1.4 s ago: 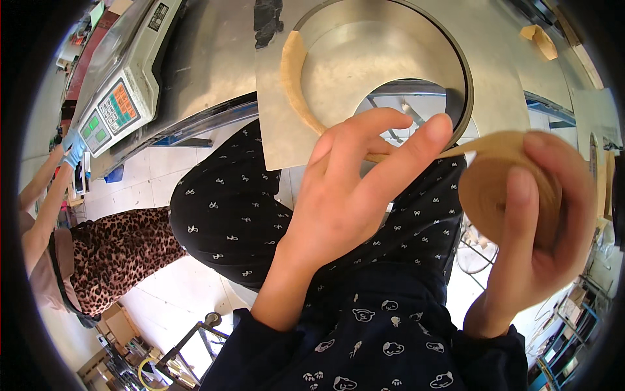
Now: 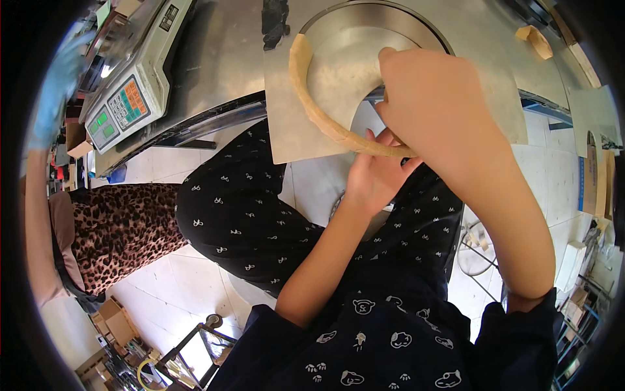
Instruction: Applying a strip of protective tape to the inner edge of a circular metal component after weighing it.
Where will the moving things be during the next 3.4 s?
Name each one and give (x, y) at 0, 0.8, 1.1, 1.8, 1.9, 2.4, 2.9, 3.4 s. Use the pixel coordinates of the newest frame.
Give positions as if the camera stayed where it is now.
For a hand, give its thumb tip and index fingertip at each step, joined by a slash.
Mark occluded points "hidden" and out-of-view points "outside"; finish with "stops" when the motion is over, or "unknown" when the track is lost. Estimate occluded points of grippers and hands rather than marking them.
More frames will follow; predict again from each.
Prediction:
brown paper tape roll: hidden (374, 153) (384, 165) (406, 181) (416, 191) (490, 159) (479, 135) hidden
partly taped metal ring: (375, 78) (375, 78) (375, 78) (359, 71) (363, 69) (365, 72) (383, 77) (359, 73)
left hand: (364, 128)/(405, 117) (363, 151)/(389, 136) (377, 175)/(406, 159) (370, 151)/(371, 116) (374, 149)/(377, 118) (378, 158)/(388, 136) (406, 166)/(410, 145) (348, 135)/(383, 114)
right hand: (391, 96)/(405, 84) (450, 126)/(456, 113) (393, 185)/(412, 155) (409, 184)/(414, 171) (414, 192)/(419, 177) (473, 148)/(496, 119) (470, 111)/(480, 87) (386, 85)/(386, 68)

